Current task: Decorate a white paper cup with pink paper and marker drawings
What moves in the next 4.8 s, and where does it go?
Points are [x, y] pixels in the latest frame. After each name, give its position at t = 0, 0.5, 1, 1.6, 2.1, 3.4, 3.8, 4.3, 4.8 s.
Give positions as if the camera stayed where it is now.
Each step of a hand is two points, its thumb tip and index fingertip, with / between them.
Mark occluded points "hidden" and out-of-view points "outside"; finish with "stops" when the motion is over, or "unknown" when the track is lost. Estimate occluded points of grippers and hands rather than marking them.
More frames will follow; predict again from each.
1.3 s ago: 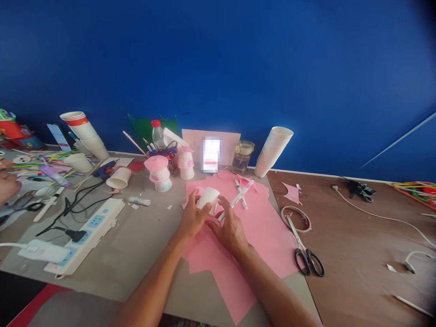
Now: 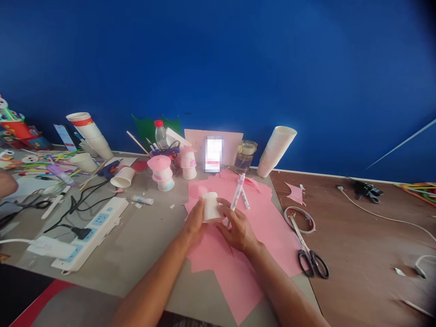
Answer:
white marker with purple tip: [236, 199] [253, 201] [244, 207] [256, 215] [253, 224] [250, 224] [254, 222] stops
left hand: [203, 194]/[216, 197] [209, 200]/[213, 196] stops
right hand: [219, 221]/[217, 208] [233, 210]/[236, 196] [244, 219]/[235, 208] [245, 205]/[242, 208] [232, 211]/[231, 214] [228, 212]/[228, 216] [233, 209]/[232, 214] [232, 209]/[230, 214] [231, 211]/[230, 218]

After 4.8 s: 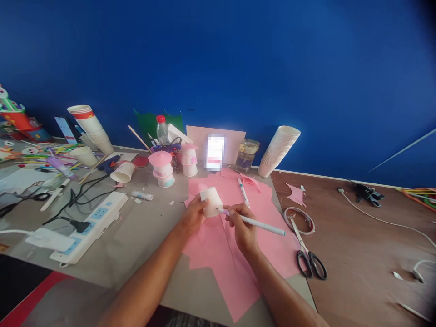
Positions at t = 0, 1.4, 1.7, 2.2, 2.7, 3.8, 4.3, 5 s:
right hand: [230, 209]/[230, 216] [235, 205]/[233, 210] [233, 207]/[232, 211] [229, 210]/[230, 217] [235, 205]/[235, 211] [237, 206]/[237, 212] [234, 208]/[234, 215] [236, 206]/[236, 211]

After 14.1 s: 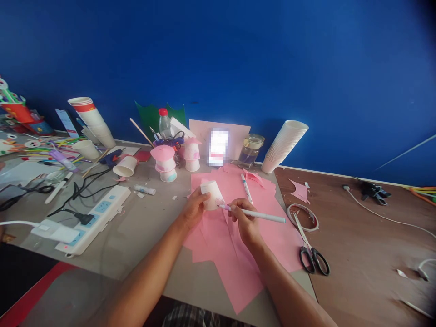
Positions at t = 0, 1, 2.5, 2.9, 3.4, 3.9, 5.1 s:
right hand: [232, 206]/[232, 211] [241, 199]/[241, 205] [237, 200]/[232, 203] stops

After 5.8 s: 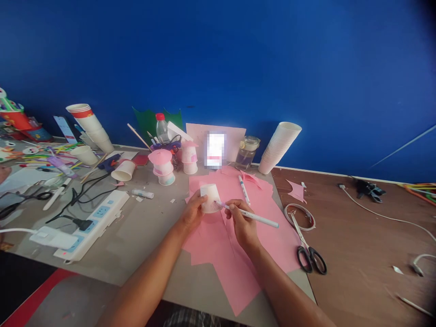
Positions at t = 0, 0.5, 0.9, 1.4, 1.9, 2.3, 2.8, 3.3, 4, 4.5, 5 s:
right hand: [230, 204]/[227, 207] [231, 203]/[227, 206] [234, 201]/[231, 205] [235, 201]/[232, 205] [232, 205]/[227, 207] [230, 205]/[226, 207] [232, 204]/[229, 208] [229, 205]/[225, 207] [231, 205]/[227, 208] [228, 206]/[225, 208] [238, 199]/[235, 204]

